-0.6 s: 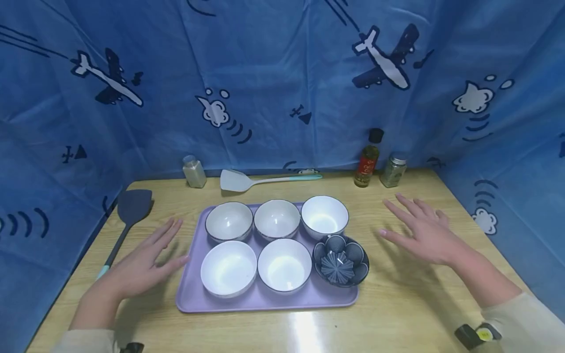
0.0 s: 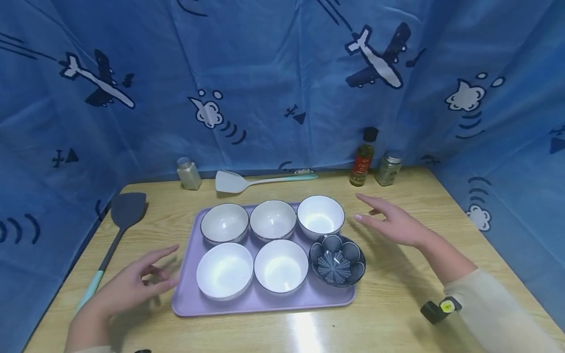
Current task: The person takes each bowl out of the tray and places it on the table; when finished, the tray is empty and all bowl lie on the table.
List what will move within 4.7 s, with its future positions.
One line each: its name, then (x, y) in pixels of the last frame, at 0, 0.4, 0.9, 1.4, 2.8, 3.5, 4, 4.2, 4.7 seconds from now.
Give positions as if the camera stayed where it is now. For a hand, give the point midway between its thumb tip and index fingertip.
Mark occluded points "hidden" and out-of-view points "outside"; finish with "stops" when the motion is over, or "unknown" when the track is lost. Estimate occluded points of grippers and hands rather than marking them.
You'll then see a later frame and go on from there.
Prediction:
small white bowl with dark rim: (320, 217) (320, 217) (320, 217) (320, 219) (351, 200) stops
left hand: (184, 257) (183, 266) (186, 271) stops
right hand: (353, 204) (342, 207) (332, 210) (334, 210) (365, 195) (368, 196) (367, 195) (368, 194) (371, 188)

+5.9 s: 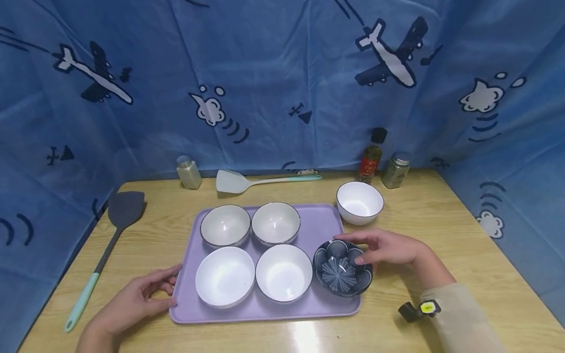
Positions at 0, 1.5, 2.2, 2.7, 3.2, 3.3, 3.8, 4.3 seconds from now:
dark blue flower-patterned bowl: (343, 268) (403, 207) (410, 197) (407, 200) stops
right hand: (344, 247) (409, 196) (420, 190) (417, 193) (414, 195) (414, 195) (420, 193) (407, 188)

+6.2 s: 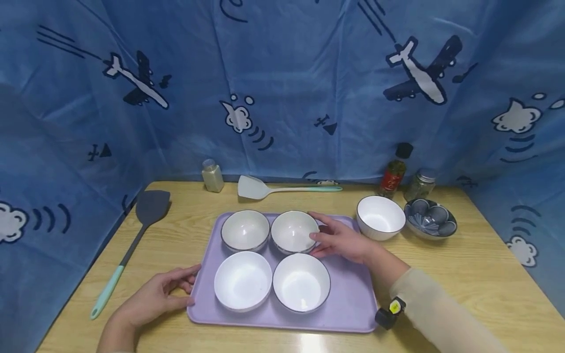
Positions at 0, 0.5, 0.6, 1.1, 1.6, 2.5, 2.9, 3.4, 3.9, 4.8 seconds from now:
cream bowl with dark rim: (295, 232) (298, 232) (302, 232) (325, 229) (364, 243) (394, 258) (395, 261) (394, 262) (394, 263) (386, 261)
right hand: (309, 222) (313, 222) (316, 221) (338, 219) (376, 231) (403, 242) (402, 244) (401, 244) (403, 245) (414, 242)

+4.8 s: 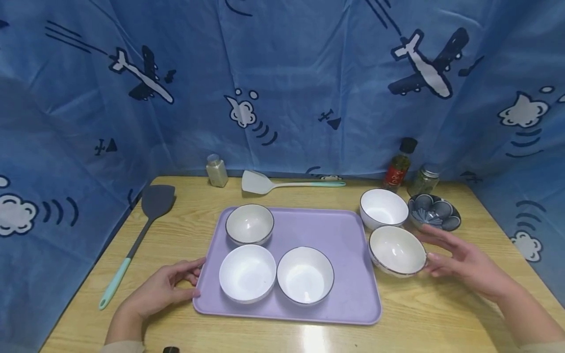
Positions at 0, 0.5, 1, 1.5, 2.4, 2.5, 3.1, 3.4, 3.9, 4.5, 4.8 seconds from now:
large white bowl with dark rim: (305, 276) (305, 276) (305, 276) (305, 276) (305, 275) (305, 276) (305, 277) (314, 269) (349, 247) (407, 227) (434, 225)
right hand: (417, 237) (409, 230) (370, 233) (334, 242) (317, 256) (315, 256) (315, 259) (323, 252) (357, 231) (414, 211) (436, 212)

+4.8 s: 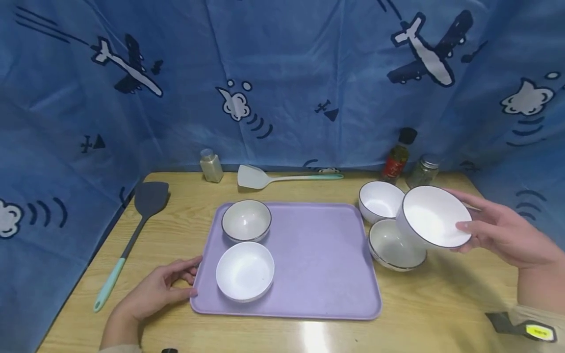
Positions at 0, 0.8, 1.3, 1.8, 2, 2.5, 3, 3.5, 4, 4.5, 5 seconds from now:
large white bowl with dark rim: (434, 219) (466, 232) (467, 243) (462, 248) (461, 248) (460, 250) stops
right hand: (436, 205) (467, 217) (467, 226) (463, 230) (461, 231) (460, 232) (458, 233) (457, 235) (470, 225) (460, 217) (410, 216)

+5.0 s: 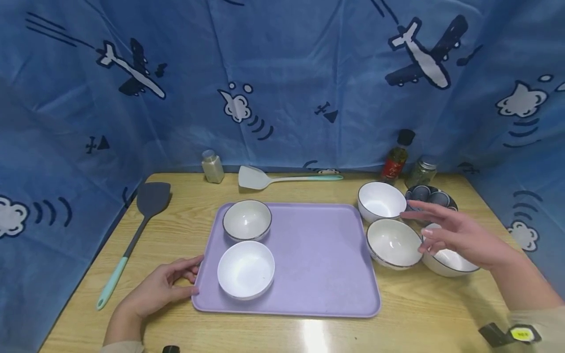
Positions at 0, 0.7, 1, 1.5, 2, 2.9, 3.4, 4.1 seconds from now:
cream bowl with dark rim: (247, 221) (247, 221) (247, 221) (247, 221) (246, 222) (260, 218) (283, 218) (322, 238)
right hand: (408, 215) (327, 211) (301, 211) (273, 211) (266, 210) (277, 207) (300, 207) (336, 223)

